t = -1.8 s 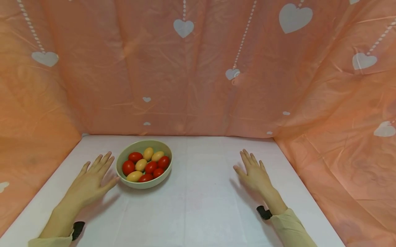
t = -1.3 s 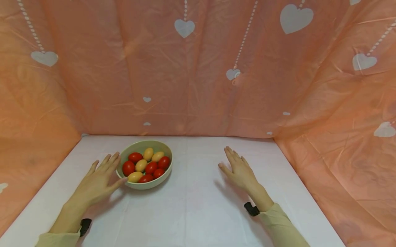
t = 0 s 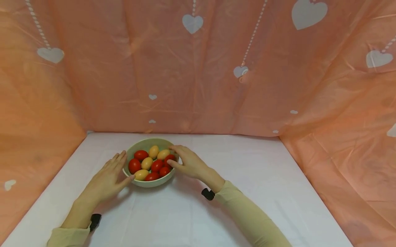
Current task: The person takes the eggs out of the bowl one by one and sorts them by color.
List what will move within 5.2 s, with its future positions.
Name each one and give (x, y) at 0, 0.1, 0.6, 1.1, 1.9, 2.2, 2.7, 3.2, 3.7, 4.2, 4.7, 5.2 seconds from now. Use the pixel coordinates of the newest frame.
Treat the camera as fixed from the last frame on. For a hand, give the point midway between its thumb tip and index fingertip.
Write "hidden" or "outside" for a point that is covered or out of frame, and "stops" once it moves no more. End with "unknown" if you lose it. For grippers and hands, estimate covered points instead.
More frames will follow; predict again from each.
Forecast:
red egg: (157, 165) (157, 165) (157, 165) (155, 166) (156, 166) (156, 165) (154, 162) (168, 152) (186, 147) (193, 153) (195, 157) (195, 157)
right hand: (165, 155) (162, 157) (155, 163) (151, 166) (150, 167) (149, 166) (149, 162) (164, 152) (182, 148) (189, 153) (191, 157) (192, 158)

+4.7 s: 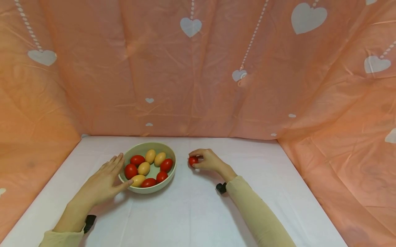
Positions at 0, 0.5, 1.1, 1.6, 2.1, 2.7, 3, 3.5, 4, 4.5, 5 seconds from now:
red egg: (161, 176) (161, 176) (161, 176) (161, 176) (161, 176) (161, 176) (161, 176) (159, 177) (159, 177) (158, 174) (157, 169)
right hand: (189, 161) (189, 162) (189, 161) (184, 156) (161, 162) (155, 176) (155, 177) (156, 178) (155, 177) (153, 175) (153, 169)

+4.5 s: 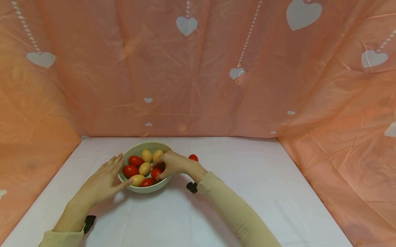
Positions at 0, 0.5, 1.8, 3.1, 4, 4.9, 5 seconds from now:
red egg: (157, 174) (156, 168) (183, 156) (205, 156) (204, 161) stops
right hand: (152, 175) (152, 169) (181, 157) (202, 156) (201, 160) (197, 155) (195, 155)

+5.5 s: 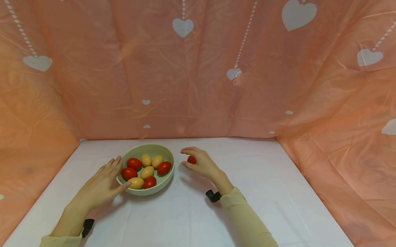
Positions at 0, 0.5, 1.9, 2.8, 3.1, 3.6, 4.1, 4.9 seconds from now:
red egg: (149, 183) (149, 183) (149, 183) (148, 183) (148, 182) (148, 180) (147, 174) (162, 161)
right hand: (179, 158) (165, 163) (149, 175) (143, 186) (143, 185) (142, 182) (142, 175) (158, 162)

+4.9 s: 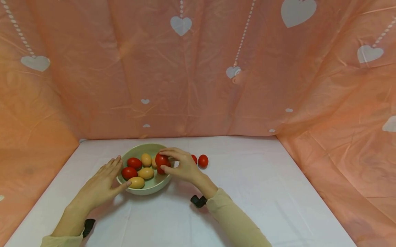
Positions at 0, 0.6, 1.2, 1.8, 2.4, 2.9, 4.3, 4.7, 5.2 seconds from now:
red egg: (161, 161) (185, 153) (203, 150) (214, 152) (214, 159) stops
right hand: (158, 161) (182, 154) (200, 151) (211, 151) (210, 158) (209, 160) (196, 155) (185, 156) (168, 160)

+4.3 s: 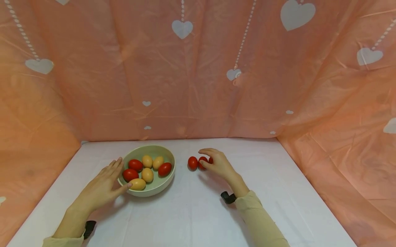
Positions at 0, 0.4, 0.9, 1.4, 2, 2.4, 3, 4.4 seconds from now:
red egg: (165, 169) (165, 169) (165, 169) (164, 170) (160, 172) (156, 175) (154, 175) (173, 157)
right hand: (197, 157) (185, 158) (169, 161) (160, 169) (156, 171) (151, 176) (148, 176) (168, 156)

